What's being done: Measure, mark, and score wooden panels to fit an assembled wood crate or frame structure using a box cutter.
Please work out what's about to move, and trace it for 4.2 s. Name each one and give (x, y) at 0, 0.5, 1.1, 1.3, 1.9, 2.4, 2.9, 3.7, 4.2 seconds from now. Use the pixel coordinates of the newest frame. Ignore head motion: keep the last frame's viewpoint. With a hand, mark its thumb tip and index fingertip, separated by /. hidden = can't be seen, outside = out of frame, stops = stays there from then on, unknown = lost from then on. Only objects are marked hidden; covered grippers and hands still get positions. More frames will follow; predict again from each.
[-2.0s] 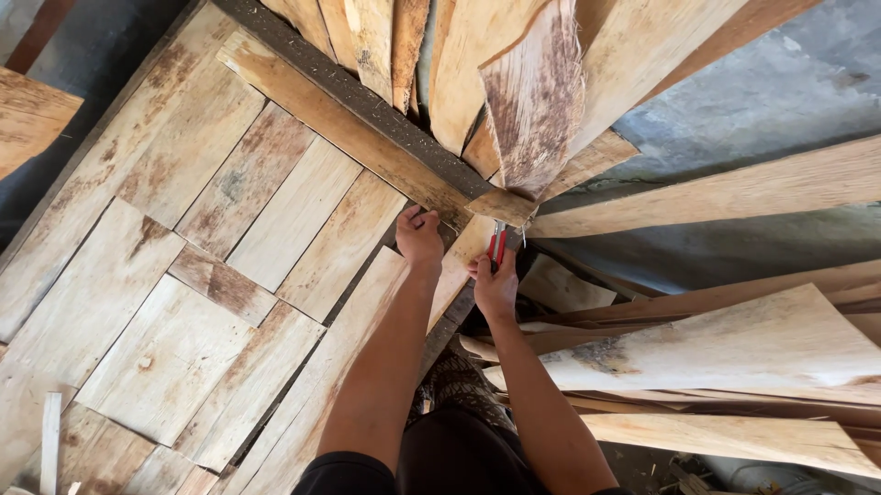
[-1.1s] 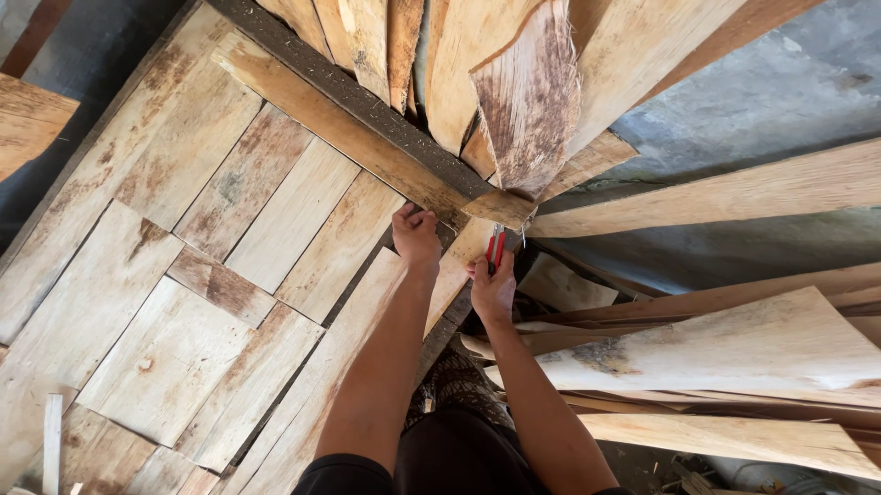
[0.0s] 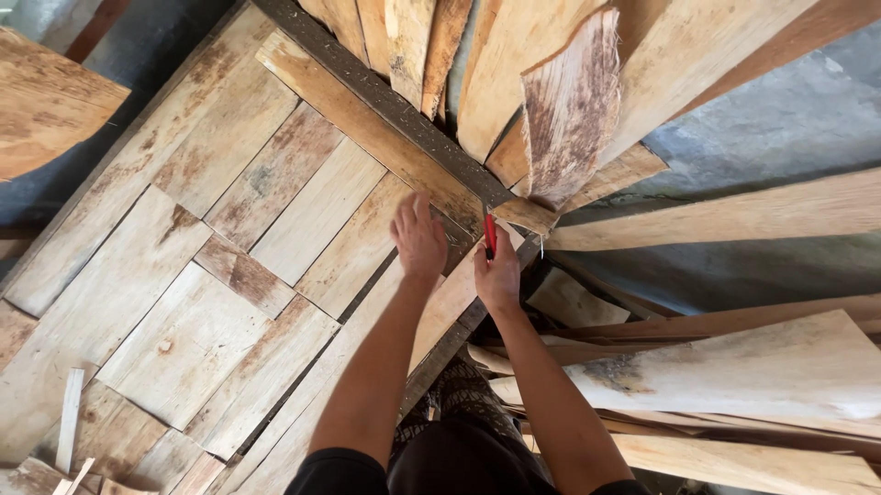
red box cutter: (490, 234) (474, 224) (505, 243) (493, 246) (487, 245) (483, 246) stops
pale wood panel with dark streak and knot: (339, 363) (339, 363) (339, 363) (339, 363) (339, 363) (332, 390) (336, 391) (346, 362) (350, 357)
left hand: (438, 219)/(423, 189) (412, 188)/(387, 154) (440, 208)/(408, 157) (442, 208)/(410, 156) (397, 262)/(387, 244) (377, 379)/(337, 349) (383, 374)/(352, 332) (395, 345)/(365, 304) (399, 341)/(370, 299)
right hand: (481, 243)/(493, 221) (467, 234)/(476, 207) (495, 249)/(509, 231) (484, 259)/(498, 236) (478, 257)/(489, 233) (474, 262)/(482, 237) stops

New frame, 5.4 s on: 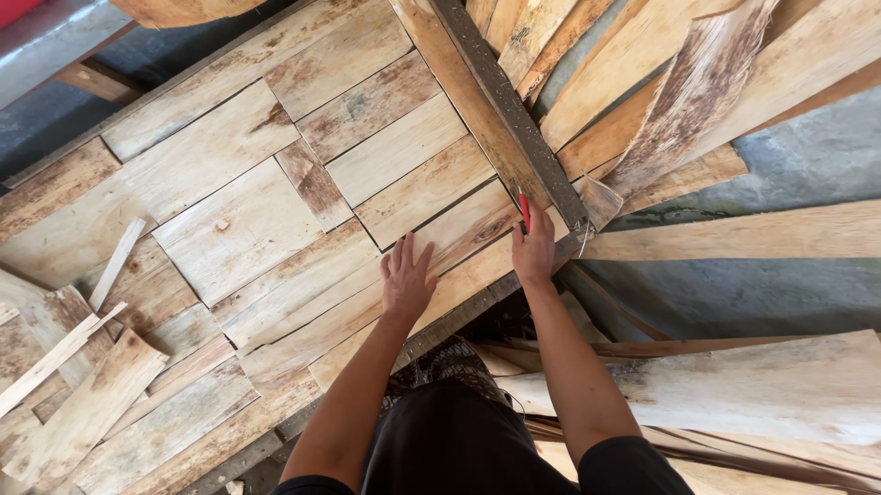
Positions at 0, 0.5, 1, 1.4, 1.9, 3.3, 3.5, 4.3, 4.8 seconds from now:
left hand: (438, 279)/(429, 242) (408, 281)/(389, 256) (411, 238)/(390, 195) (409, 235)/(392, 196) (412, 235)/(388, 195) (372, 262)/(377, 252) stops

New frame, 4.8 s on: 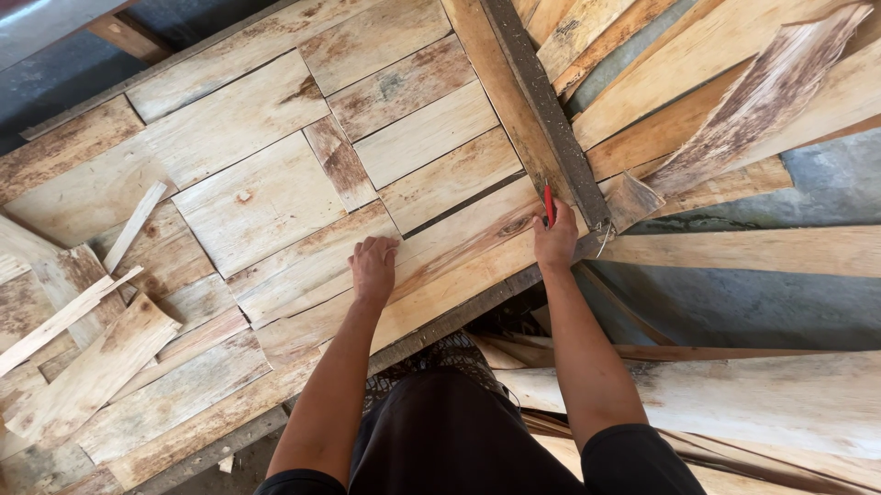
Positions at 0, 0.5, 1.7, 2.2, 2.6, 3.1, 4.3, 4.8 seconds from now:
red box cutter: (549, 205) (550, 203) (548, 202) (550, 201) (552, 200) (550, 200) (422, 258) (420, 257)
left hand: (394, 251)/(395, 246) (402, 271)/(403, 254) (419, 286)/(408, 251) stops
right hand: (534, 218)/(552, 197) (535, 218)/(553, 197) (535, 216)/(552, 196) (536, 214)/(554, 194) (539, 214)/(555, 194) (534, 216)/(551, 196) (427, 284)/(426, 248) (427, 285)/(425, 249)

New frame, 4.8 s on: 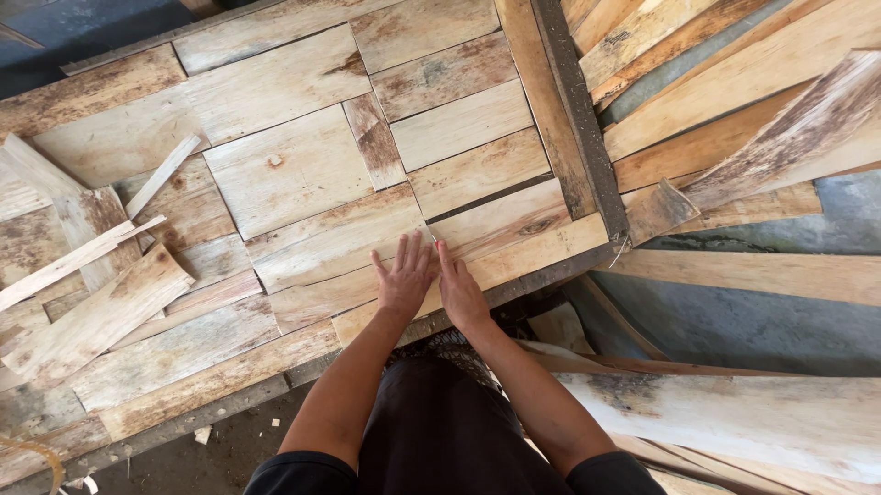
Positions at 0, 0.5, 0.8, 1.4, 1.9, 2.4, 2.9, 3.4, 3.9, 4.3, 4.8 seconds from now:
red box cutter: (438, 247) (436, 246) (437, 247) (439, 249) (443, 256) (446, 261) (449, 269) (458, 285) (488, 260) (493, 261) (483, 257)
left hand: (434, 275)/(429, 244) (435, 273)/(429, 243) (434, 274)/(429, 244) (434, 274)/(429, 243) (436, 274)/(429, 243) (435, 272)/(430, 242) (436, 271)/(430, 242) (436, 271)/(430, 242) (431, 258)/(410, 222) (428, 251)/(418, 232) (412, 237)/(405, 227)
right hand: (441, 276)/(444, 239) (442, 278)/(442, 239) (442, 277)/(442, 239) (443, 281)/(445, 244) (445, 289)/(448, 249) (448, 294)/(450, 255) (452, 303)/(455, 264) (459, 317)/(462, 279) (483, 279)/(499, 247) (488, 277)/(502, 248) (481, 274)/(492, 243)

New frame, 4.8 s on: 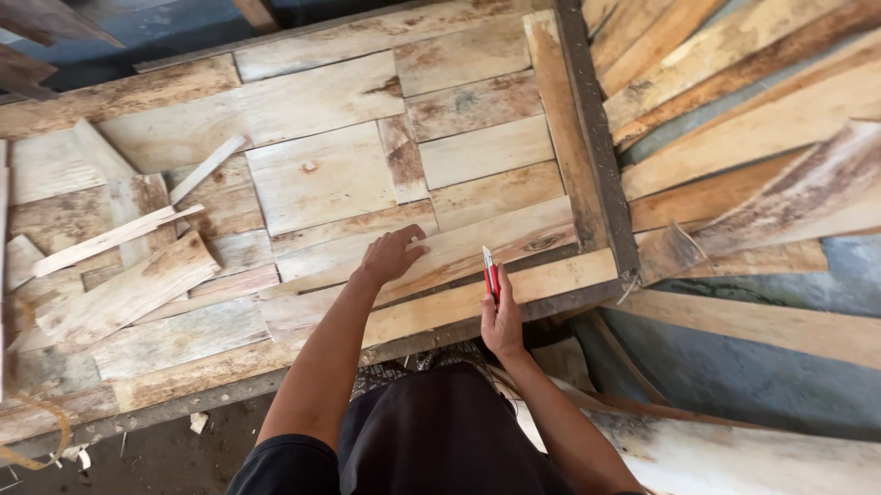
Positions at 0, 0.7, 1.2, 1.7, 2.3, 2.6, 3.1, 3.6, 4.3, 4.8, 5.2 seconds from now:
red box cutter: (491, 278) (373, 230) (336, 187) (313, 171) (310, 168) (309, 169) (310, 170) (313, 177) (314, 183) (316, 191) (320, 201)
pale wood panel with dark streak and knot: (420, 267) (297, 189) (297, 178) stops
left hand: (426, 249)/(420, 239) (303, 159)/(304, 158) (307, 183)/(292, 155) stops
right hand: (488, 293)/(502, 265) (374, 248)/(385, 217) (337, 212)/(347, 174) (314, 199)/(322, 161) (314, 201)/(312, 158) (313, 204)/(312, 160) (314, 207)/(311, 163) (318, 211)/(316, 171) (316, 219)/(316, 177) (316, 227)/(319, 183) (321, 236)/(324, 194)

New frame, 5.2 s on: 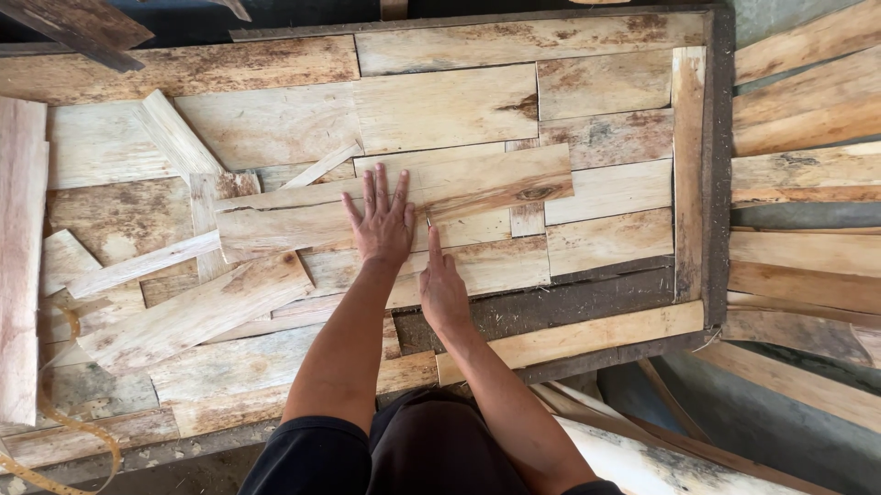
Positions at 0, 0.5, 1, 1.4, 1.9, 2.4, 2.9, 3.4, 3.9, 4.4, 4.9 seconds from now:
red box cutter: (431, 232) (436, 247) (431, 198) (427, 196) (429, 202) (435, 234) (435, 203) (428, 192) (427, 193) (431, 224) (432, 209)
right hand: (426, 269)/(439, 227) (432, 285)/(442, 245) (428, 227)/(442, 187) (424, 224)/(436, 184) (422, 232)/(436, 189) (429, 270)/(442, 227) (432, 233)/(445, 192) (427, 218)/(438, 177) (426, 219)/(438, 179) (424, 257)/(438, 215) (431, 234)/(442, 193)

